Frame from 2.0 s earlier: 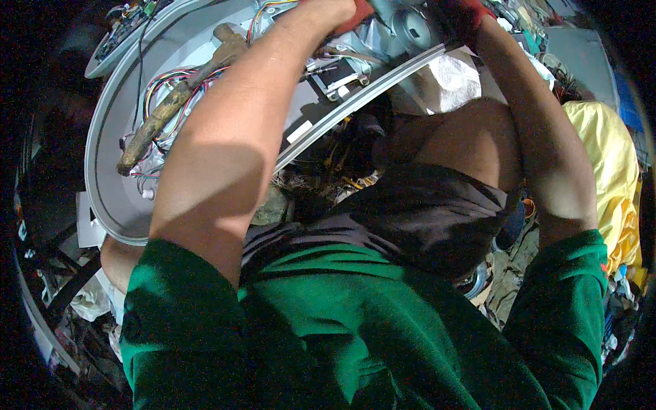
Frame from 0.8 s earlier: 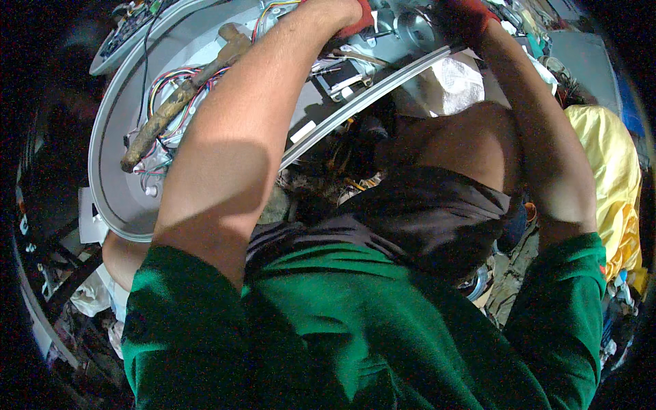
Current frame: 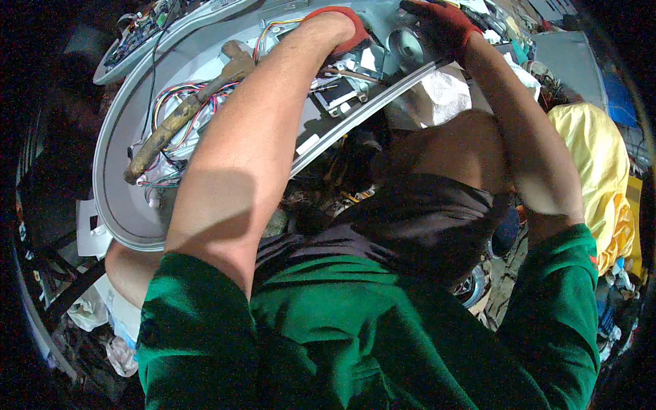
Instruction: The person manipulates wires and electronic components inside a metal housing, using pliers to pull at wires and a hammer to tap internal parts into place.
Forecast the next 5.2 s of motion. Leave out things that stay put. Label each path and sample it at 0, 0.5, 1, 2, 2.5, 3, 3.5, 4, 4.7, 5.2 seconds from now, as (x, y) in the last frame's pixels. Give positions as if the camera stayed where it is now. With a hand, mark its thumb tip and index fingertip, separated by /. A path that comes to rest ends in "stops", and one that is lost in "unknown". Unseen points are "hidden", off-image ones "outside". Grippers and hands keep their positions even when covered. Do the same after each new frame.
metal bracket assembly with round pulley: (400, 47) (399, 50) (383, 43) (396, 45) stops
left hand: (326, 62)/(330, 50) (378, 56)/(370, 36) (369, 41)/(366, 28) (373, 42)/(366, 34) (380, 42)/(370, 33) (385, 41)/(377, 28) (353, 48)/(362, 45) (368, 47)/(362, 34) (380, 40)/(373, 32) (360, 52)/(351, 37)
right hand: (410, 8)/(406, 11) (412, 5)/(406, 10) (393, 2)/(390, 9) (403, 6)/(397, 10) (404, 2)/(401, 12) (403, 3)/(396, 11) (404, 12)/(401, 12) (397, 4)/(407, 19) (399, 4)/(405, 14) outside/(406, 10)

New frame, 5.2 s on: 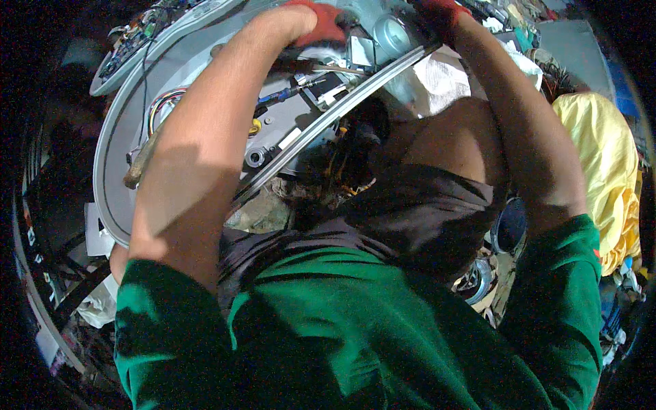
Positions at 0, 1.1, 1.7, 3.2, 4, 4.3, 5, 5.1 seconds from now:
small hammer with orange wooden handle: hidden (294, 14) hidden outside outside outside outside (333, 1)
metal bracket assembly with round pulley: (385, 39) (369, 41) (378, 43) (378, 42) (380, 43) (391, 45) (380, 49) (378, 47)
left hand: (346, 44)/(338, 30) outside/(309, 5) (347, 69)/(333, 28) (346, 65)/(334, 27) (344, 64)/(331, 28) (351, 64)/(339, 29) (347, 70)/(327, 29) (347, 72)/(329, 29)
right hand: outside (336, 12)/(343, 3) (355, 2)/outside (353, 13)/(359, 6) (354, 18)/(360, 13) (359, 19)/(355, 14) (352, 14)/outside (351, 13)/outside

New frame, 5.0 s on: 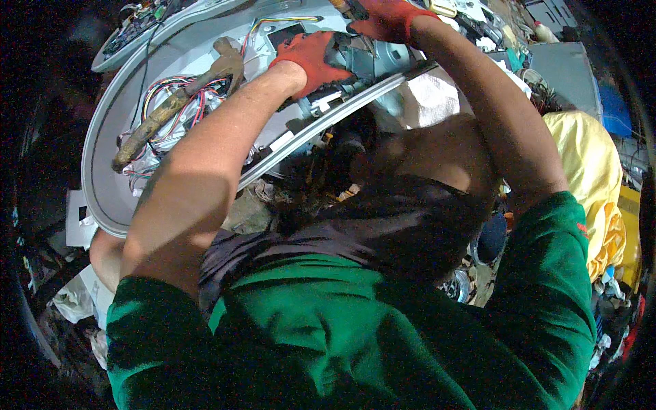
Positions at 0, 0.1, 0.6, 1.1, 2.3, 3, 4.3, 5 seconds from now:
right hand: (356, 23)/(346, 4) (355, 22)/(347, 5) (353, 31)/(339, 13) (354, 25)/(346, 8) (353, 29)/(347, 16) (352, 28)/(346, 16) (357, 39)/(351, 28) (360, 37)/(358, 25)

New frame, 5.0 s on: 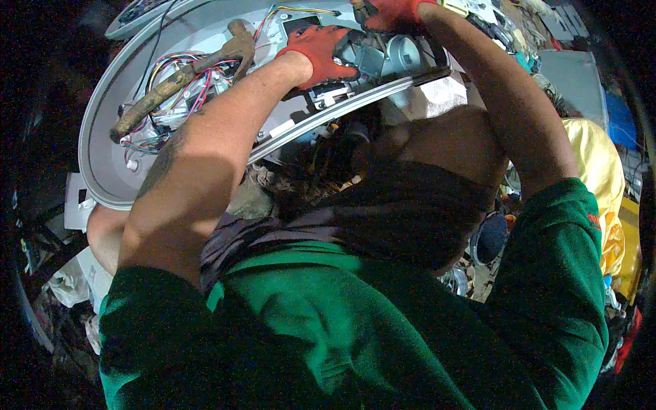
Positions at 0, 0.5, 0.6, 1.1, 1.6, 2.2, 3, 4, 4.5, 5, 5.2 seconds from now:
small hammer with orange wooden handle: (359, 6) (350, 10) (353, 9) (356, 7) (352, 5) (352, 6) (361, 1) outside (349, 7) (345, 1) outside
right hand: (372, 26)/(370, 16) (375, 36)/(380, 28) (377, 34)/(382, 27) (378, 34)/(384, 30) (384, 36)/(387, 32) (383, 42)/(381, 28) (379, 28)/(380, 20) (376, 31)/(375, 23) (380, 37)/(380, 30) (372, 35)/(371, 27) (366, 32)/(362, 20)

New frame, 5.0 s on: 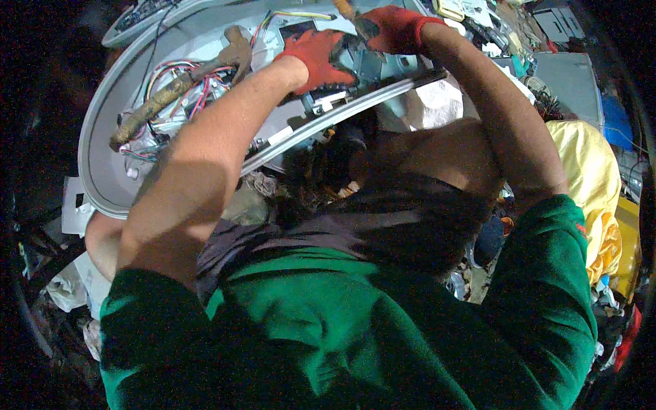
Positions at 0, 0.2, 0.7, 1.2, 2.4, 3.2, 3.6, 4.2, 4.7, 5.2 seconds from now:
small hammer with orange wooden handle: (347, 11) outside outside (295, 34) (310, 90) stops
metal bracket assembly with round pulley: (390, 67) (390, 65) (404, 54) (404, 54) hidden hidden hidden hidden hidden hidden
small square motor: (365, 66) (358, 65) (316, 30) (218, 91) (232, 81) (233, 81) (231, 80) (223, 81) (207, 73) (189, 59)
left hand: (349, 80)/(343, 37) (350, 89)/(341, 40) (330, 19)/(318, 18) (217, 102)/(211, 79) (229, 96)/(224, 78) (228, 99)/(224, 79) (224, 96)/(217, 82) (221, 96)/(214, 78) (206, 82)/(197, 65) (193, 65)/(189, 55)
right hand: (372, 44)/(371, 36) (367, 41)/(362, 29) (365, 6)/outside (358, 42)/(345, 40) (300, 46)/(300, 38) (280, 41)/(279, 40) (294, 28)/(283, 19) (280, 29)/(274, 22) (283, 45)/(268, 35) (276, 37)/(280, 20)

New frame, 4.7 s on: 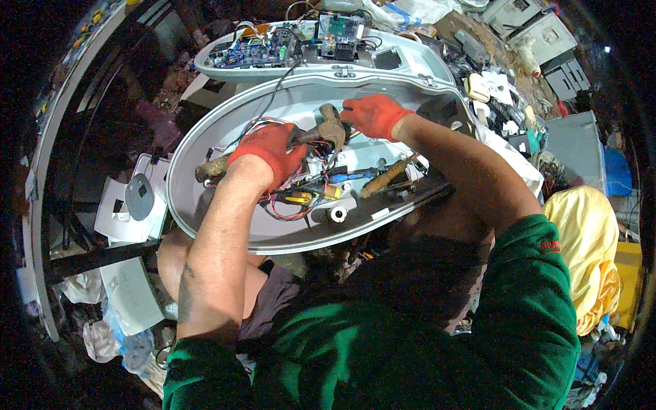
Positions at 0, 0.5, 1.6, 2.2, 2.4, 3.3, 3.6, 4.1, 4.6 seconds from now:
large claw hammer with worn wooden handle: (271, 150) (271, 150) (271, 150) (271, 150) (282, 142) (344, 129) (375, 116) (372, 121) hidden
bundle of multicolored wires: (305, 172) (305, 172) (305, 172) (305, 172) (305, 172) (305, 172) (305, 172) (312, 167) (304, 194)
small square motor: (301, 140) (291, 125) hidden hidden hidden hidden hidden hidden hidden
left hand: (302, 149)/(290, 129) (297, 132)/(289, 120) (200, 70)/(185, 66) (201, 78)/(181, 74) (267, 144)/(261, 125) (244, 144)/(240, 127) (264, 158)/(253, 127) (268, 172)/(266, 131) (241, 98)/(259, 73)
right hand: (356, 127)/(345, 115) (357, 122)/(358, 105) (358, 107)/(354, 96) (347, 128)/(338, 99) (317, 145)/(303, 117) (403, 128)/(391, 114) (419, 126)/(413, 114) (391, 138)/(379, 108) (317, 166)/(302, 109)

